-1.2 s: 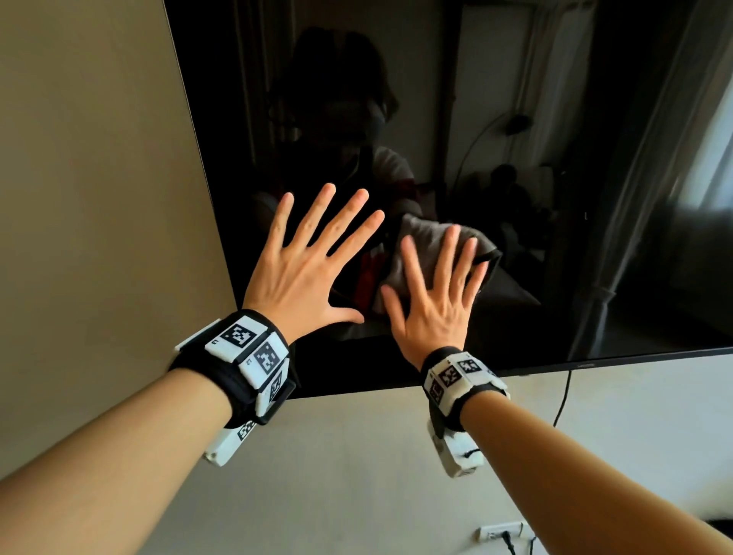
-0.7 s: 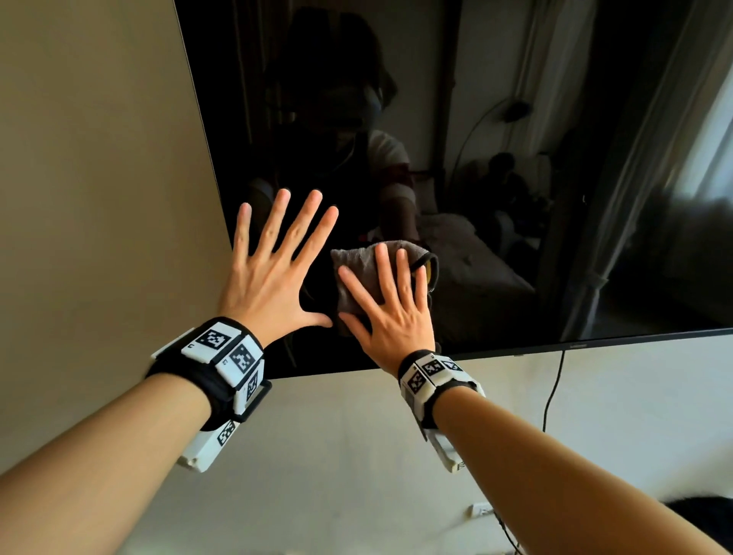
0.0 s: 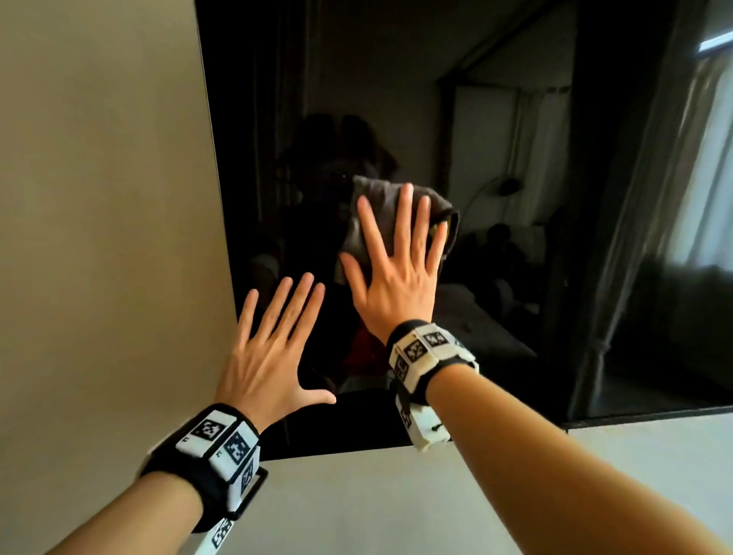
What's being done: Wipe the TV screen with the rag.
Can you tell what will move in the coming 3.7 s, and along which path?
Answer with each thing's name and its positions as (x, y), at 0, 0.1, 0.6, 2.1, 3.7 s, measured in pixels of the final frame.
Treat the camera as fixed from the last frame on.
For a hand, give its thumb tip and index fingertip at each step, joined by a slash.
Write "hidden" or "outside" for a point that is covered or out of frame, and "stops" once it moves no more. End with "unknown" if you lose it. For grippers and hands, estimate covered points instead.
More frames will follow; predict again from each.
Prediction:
gray rag: (397, 228) (398, 291) (452, 367) (677, 339) outside
left hand: (329, 409)/(314, 290) (334, 419)/(324, 297) (393, 440)/(388, 324) (588, 388)/(579, 308) (718, 378)/(723, 288)
right hand: (345, 249)/(366, 197) (354, 321)/(370, 273) (413, 384)/(425, 341) (630, 352)/(662, 315) outside

